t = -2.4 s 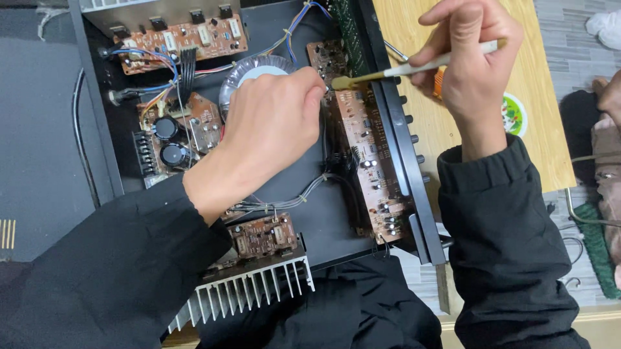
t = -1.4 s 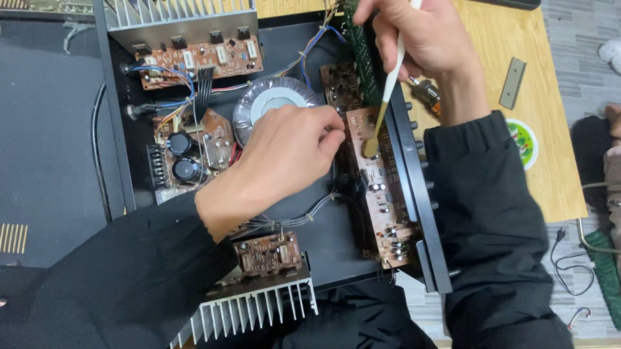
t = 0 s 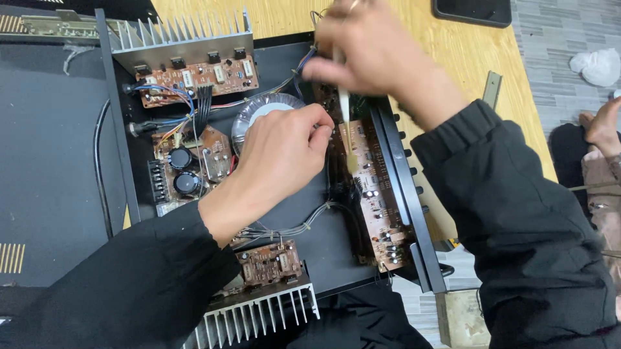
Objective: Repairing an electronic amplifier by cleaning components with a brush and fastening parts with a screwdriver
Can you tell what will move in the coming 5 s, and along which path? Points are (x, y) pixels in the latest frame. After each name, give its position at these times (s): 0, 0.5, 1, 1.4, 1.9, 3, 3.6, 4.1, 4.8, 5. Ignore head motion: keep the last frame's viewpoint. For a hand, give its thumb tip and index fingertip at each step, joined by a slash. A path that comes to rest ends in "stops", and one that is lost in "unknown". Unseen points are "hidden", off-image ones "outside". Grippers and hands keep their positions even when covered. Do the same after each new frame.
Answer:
white-handled toothbrush with yellow head: (343, 97) (337, 95) (334, 100) (330, 105) (315, 120) (311, 150) (311, 148) (335, 132) (347, 169) (335, 153)
left hand: (320, 130)/(321, 132) (323, 134)/(322, 136) (336, 125)/(336, 128) (327, 94)/(351, 112) (315, 124)/(334, 94) (316, 154)/(348, 125) (304, 154)/(345, 128) (320, 141)/(360, 120) (331, 171)/(368, 165) (319, 157)/(355, 148)

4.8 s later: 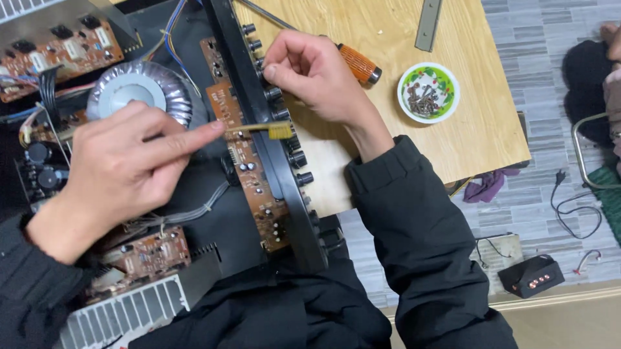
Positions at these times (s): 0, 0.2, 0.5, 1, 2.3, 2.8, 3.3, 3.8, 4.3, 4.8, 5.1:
white-handled toothbrush with yellow head: (194, 137) (180, 121) (154, 95) (155, 100) (104, 110) (116, 123) (125, 132) (142, 130) (142, 110) (159, 125) (161, 134)
left hand: (179, 141)/(218, 128) (165, 128)/(201, 111) (148, 105)/(170, 81) (154, 109)/(177, 84) (95, 120)/(105, 91) (111, 133)/(115, 108) (123, 136)/(122, 115) (143, 144)/(148, 107) (129, 133)/(151, 92) (137, 145)/(168, 101) (142, 142)/(180, 105)

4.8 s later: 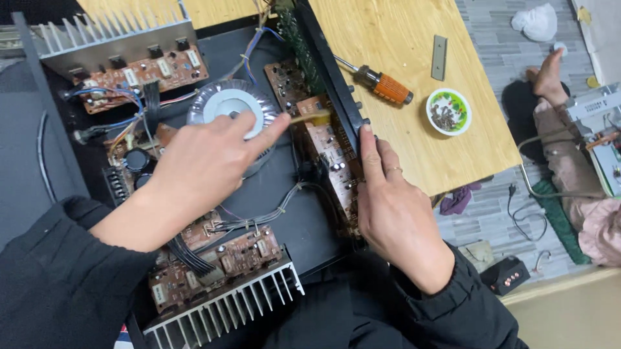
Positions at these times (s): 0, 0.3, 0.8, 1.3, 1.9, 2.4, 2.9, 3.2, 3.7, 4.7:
white-handled toothbrush with yellow head: (264, 130) (261, 138) (266, 145) (257, 129) (245, 110) (258, 132) (265, 148) (265, 151) (252, 115) (245, 116)
left hand: (237, 149)/(280, 109) (239, 146)/(285, 113) (248, 149)/(294, 121) (227, 147)/(273, 127) (230, 125)/(257, 93) (234, 135)/(258, 120) (245, 163)/(286, 133) (245, 163)/(288, 134) (222, 130)/(265, 94) (218, 139)/(261, 95)
right hand: (364, 189)/(372, 127) (361, 193)/(374, 130) (359, 189)/(375, 129) (359, 188)/(375, 129) (355, 189)/(375, 128) (354, 192)/(375, 129) (351, 193)/(374, 130) (351, 194)/(374, 130) (349, 193)/(376, 128) (344, 194)/(373, 129)

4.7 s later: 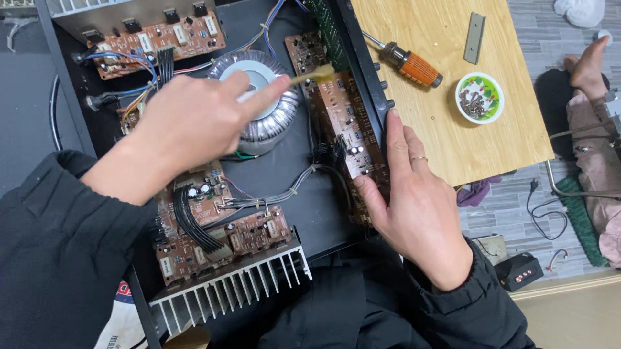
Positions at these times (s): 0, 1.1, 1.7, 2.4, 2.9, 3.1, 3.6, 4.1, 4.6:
white-handled toothbrush with yellow head: (262, 92) (266, 92) (282, 114) (294, 131) (296, 143) (305, 161) (303, 158) (292, 112) (284, 114)
left hand: (232, 115)/(280, 69) (242, 119)/(287, 73) (266, 111)/(306, 93) (280, 126)/(321, 108) (290, 140)/(322, 124) (296, 162)/(329, 146) (293, 161)/(325, 144) (271, 135)/(311, 95) (275, 120)/(299, 96)

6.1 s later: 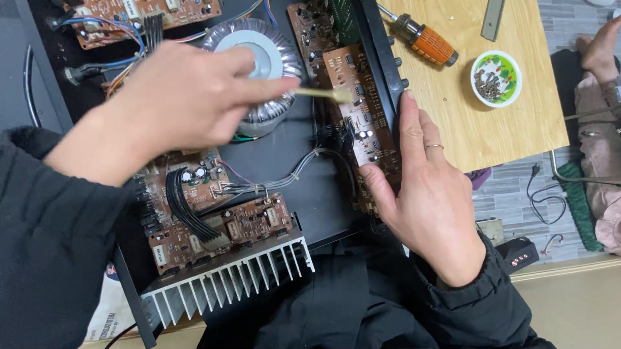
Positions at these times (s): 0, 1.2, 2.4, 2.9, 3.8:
white-handled toothbrush with yellow head: (267, 89) (256, 85) (267, 98) (272, 105) (274, 102)
left hand: (241, 89)/(290, 75) (227, 82)/(275, 74) (243, 96)/(291, 90) (245, 108)/(294, 97) (246, 99)/(294, 94)

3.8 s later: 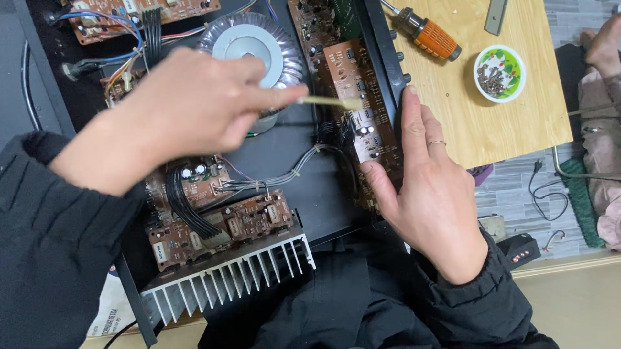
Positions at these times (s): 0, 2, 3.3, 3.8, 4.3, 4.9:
white-handled toothbrush with yellow head: (277, 97) hidden (251, 56) (218, 15) (207, 11) (225, 26)
left hand: (248, 94)/(297, 88) (198, 12)/(191, 15) (241, 63)/(233, 41) (218, 16)/(220, 11) (213, 17)/(215, 4) (221, 27)/(210, 21)
right hand: (372, 164)/(420, 89) (371, 165)/(412, 92) (369, 162)/(407, 85) stops

